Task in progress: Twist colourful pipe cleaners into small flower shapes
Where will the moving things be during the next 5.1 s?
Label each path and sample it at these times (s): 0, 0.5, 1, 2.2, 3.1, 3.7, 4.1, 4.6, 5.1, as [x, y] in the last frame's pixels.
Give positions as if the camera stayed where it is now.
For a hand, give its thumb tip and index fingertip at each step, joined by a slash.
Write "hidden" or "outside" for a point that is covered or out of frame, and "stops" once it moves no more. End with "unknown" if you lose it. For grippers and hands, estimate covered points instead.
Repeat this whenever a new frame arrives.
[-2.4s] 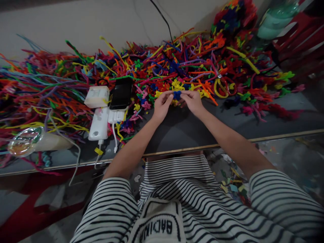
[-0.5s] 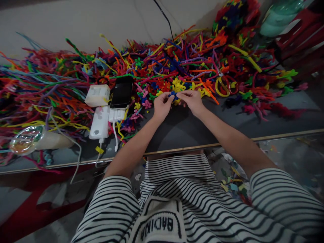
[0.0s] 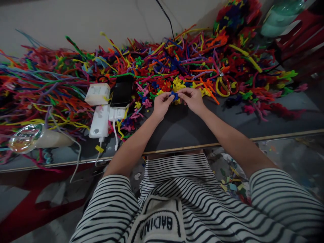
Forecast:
blue pipe cleaner flower: [175, 96] [175, 96] [174, 88] [169, 92] [171, 99] [170, 97] hidden hidden hidden
left hand: [176, 94]/[175, 96] [177, 94]/[174, 96] [166, 86]/[172, 89] [174, 94]/[171, 84] [174, 102]/[168, 108] [166, 100]/[168, 98] [168, 103]/[173, 99] [173, 99]/[169, 108] [175, 99]/[169, 108]
right hand: [177, 93]/[176, 94] [178, 92]/[176, 94] [184, 85]/[177, 87] [180, 87]/[177, 90] [180, 88]/[177, 92] [182, 87]/[181, 91] [182, 88]/[180, 89] [187, 52]/[182, 50] [155, 66]/[156, 60]

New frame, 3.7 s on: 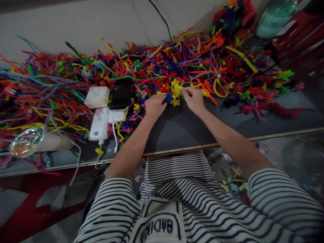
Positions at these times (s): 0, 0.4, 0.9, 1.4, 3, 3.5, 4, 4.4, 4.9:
long orange pipe cleaner: hidden hidden hidden hidden hidden [176, 86] [179, 96] [188, 83] [182, 97]
left hand: [165, 102]/[167, 100] [167, 104]/[172, 100] [172, 100]/[168, 110] [173, 100]/[168, 109] [170, 97]/[169, 103] [166, 94]/[152, 79] [171, 96]/[173, 98] [177, 109]/[171, 103] [170, 94]/[171, 85]
right hand: [180, 88]/[179, 92] [180, 90]/[178, 91] [184, 54]/[180, 53] [153, 69]/[154, 63] unknown

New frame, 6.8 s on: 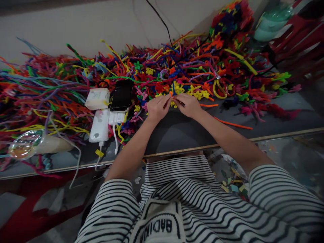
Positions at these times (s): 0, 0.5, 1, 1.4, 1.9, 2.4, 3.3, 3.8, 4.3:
long orange pipe cleaner: [177, 99] [175, 114] [183, 93] [175, 93] [176, 93] [178, 92] [176, 105] [176, 97] [177, 102]
left hand: [171, 99]/[170, 96] [200, 108]/[198, 110] [186, 93]/[184, 94] [162, 86]/[162, 90] [175, 95]/[176, 95] [175, 99]/[179, 91] [171, 102]/[177, 101] [170, 98]/[174, 95] [177, 100]/[176, 101]
right hand: [173, 100]/[171, 100] [177, 110]/[171, 104] [185, 94]/[182, 88] [179, 94]/[176, 93] [178, 97]/[175, 98] [176, 95]/[176, 99] [175, 109]/[176, 109] [175, 101]/[176, 102] [173, 106]/[175, 106]

